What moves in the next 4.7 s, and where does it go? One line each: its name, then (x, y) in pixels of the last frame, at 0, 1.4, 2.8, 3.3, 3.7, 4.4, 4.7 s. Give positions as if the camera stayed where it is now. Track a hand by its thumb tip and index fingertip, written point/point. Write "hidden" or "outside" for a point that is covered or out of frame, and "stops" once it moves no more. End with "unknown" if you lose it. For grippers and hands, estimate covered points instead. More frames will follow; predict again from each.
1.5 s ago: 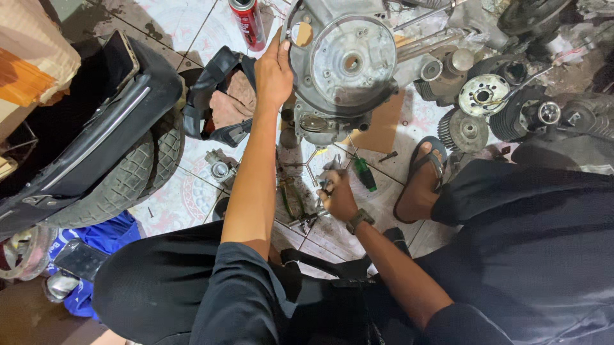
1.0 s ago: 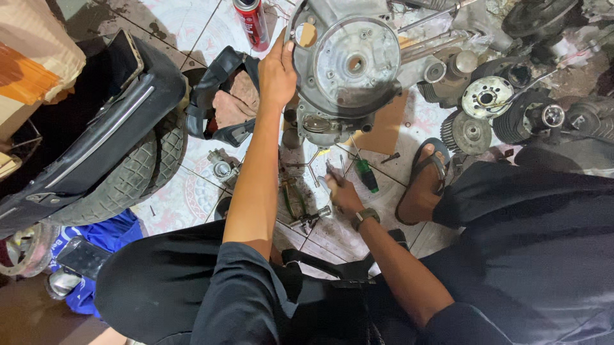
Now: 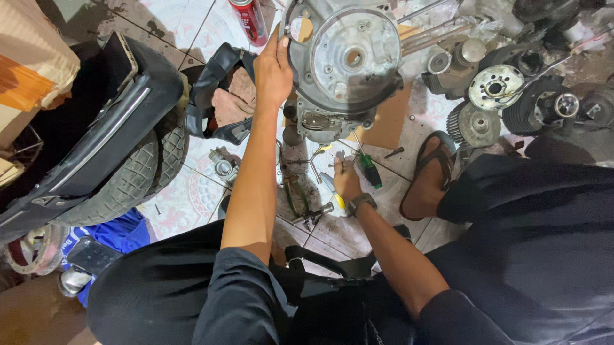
yellow and black screwdriver: hidden (354, 197) (354, 197) (360, 180) hidden hidden hidden
right hand: (336, 159)/(340, 167) (384, 144)/(392, 141) (380, 162)/(387, 152) (355, 186)/(361, 175) (363, 181)/(366, 180) (363, 194)/(364, 193) (353, 188)/(357, 185)

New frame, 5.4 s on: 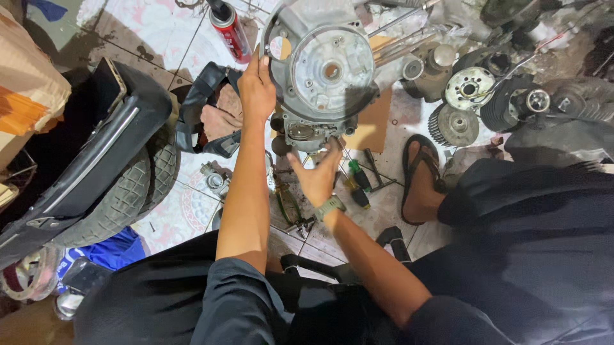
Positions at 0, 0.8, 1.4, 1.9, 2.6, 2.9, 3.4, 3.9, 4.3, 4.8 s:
small metal engine cover: (306, 136) (306, 137) (307, 136) (306, 143) (348, 153) (381, 152) (400, 133) (398, 134) (403, 129) (397, 139)
right hand: (291, 156)/(333, 139) (285, 142)/(326, 135) (286, 140)/(337, 137) (285, 149)/(326, 143) (322, 161)/(360, 140) (365, 154)/(405, 143) (378, 138)/(417, 129) (379, 143)/(417, 130) (385, 126)/(423, 116) (375, 101)/(382, 101)

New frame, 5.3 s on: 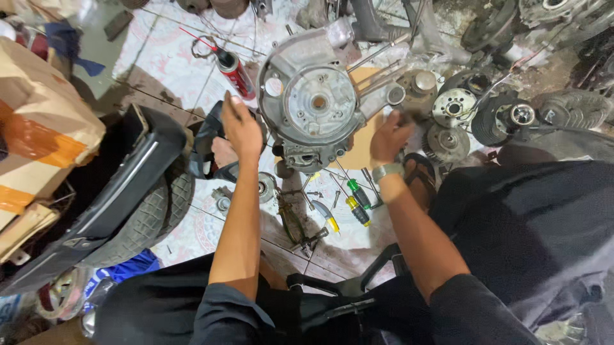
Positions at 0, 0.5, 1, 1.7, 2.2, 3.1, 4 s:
pink rag: (224, 151) (224, 151) (224, 151) (224, 151) (224, 151) (227, 136) (279, 214)
left hand: (234, 97)/(227, 92) (215, 120)/(224, 111) (293, 242)/(302, 213) (276, 214)/(312, 195) (226, 185)/(274, 160) (218, 146)/(211, 147) (241, 244)/(229, 198)
right hand: (393, 109)/(400, 113) (482, 57)/(497, 46) (315, 227)/(310, 203) (313, 226)/(308, 200) (412, 136)/(332, 139) (425, 126)/(378, 126) (344, 182)/(321, 176)

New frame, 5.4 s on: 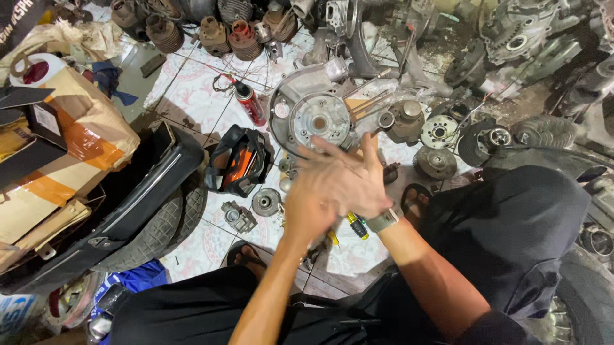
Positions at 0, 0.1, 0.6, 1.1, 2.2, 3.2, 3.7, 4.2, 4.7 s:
pink rag: (328, 182) (257, 154) (240, 149) (332, 162) (246, 157) stops
left hand: (319, 184)/(318, 160) (261, 164)/(247, 151) (265, 171)/(238, 156) (311, 178)/(301, 164) (235, 150)/(237, 148) (247, 183)/(255, 176) (235, 181)/(241, 175) (228, 179)/(229, 177) (245, 212)/(216, 219)
right hand: (374, 133)/(316, 136) (376, 133)/(312, 141) (341, 115)/(313, 121) (347, 126)/(323, 129) (333, 141)/(324, 143) (325, 183)/(327, 187) (323, 229)/(323, 229) (338, 227)/(341, 220) (321, 230)/(325, 217)

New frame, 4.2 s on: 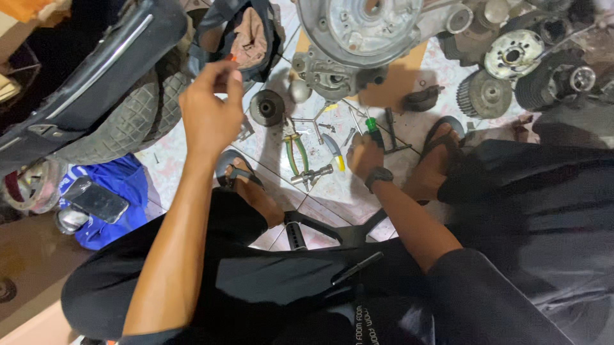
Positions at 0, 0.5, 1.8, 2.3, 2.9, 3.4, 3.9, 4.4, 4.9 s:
green-handled pliers: (295, 148) (295, 148) (409, 120) (409, 111) (417, 110) stops
grey and yellow utility knife: (334, 151) (334, 151) (334, 151) (334, 151) (334, 151) (335, 144) (392, 112) (400, 108) (401, 110)
left hand: (236, 78)/(237, 75) (245, 120)/(207, 122) (284, 134)/(280, 129) (286, 141)/(284, 136) (294, 146)/(292, 142) (297, 131)/(297, 130) (344, 144)/(337, 142) (367, 136)/(364, 139) (303, 132)/(307, 121)
right hand: (351, 154)/(356, 147) (333, 155)/(340, 141) (383, 145)/(404, 129) (396, 134)/(415, 122) (351, 138)/(356, 137) (334, 152)/(346, 140) (386, 124)/(398, 121) (403, 122)/(411, 118) (354, 141)/(353, 134)

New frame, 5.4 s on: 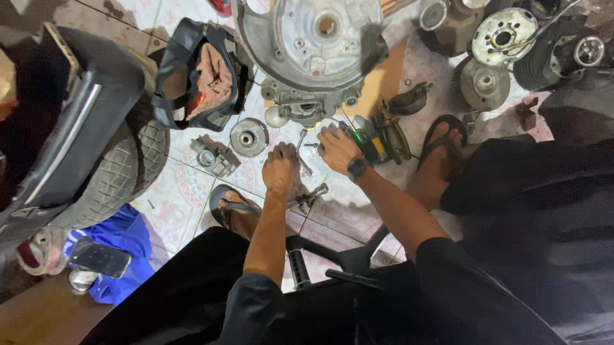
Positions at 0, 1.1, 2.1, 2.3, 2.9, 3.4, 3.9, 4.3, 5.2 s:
green-handled screwdriver: (365, 143) (365, 143) (363, 135) (362, 136) (367, 133) (374, 130) (350, 168) (323, 190) (332, 178)
Y-shaped socket wrench: (297, 151) (352, 123) hidden hidden hidden hidden hidden hidden hidden
metal carburetor: (214, 156) (214, 156) (214, 156) (214, 156) (214, 156) (214, 156) (209, 153) (201, 165) (182, 206)
metal puller tool: (311, 196) (311, 196) (325, 185) (328, 182) (327, 186) (317, 192) (317, 192) (317, 192) hidden
left hand: (286, 156)/(282, 145) (306, 160)/(304, 154) (323, 194)/(314, 182) (329, 191)/(320, 177) (313, 191)/(309, 178) (239, 166)/(225, 176) (226, 155)/(200, 163) (217, 164)/(193, 176) (196, 203)/(172, 200)
right hand: (322, 145)/(321, 146) (375, 132)/(378, 135) (361, 146)/(372, 139) (360, 143)/(370, 137) (363, 137)/(372, 136) (365, 137)/(378, 135) (339, 179)/(354, 163) (321, 198)/(321, 180) (339, 178)/(340, 164)

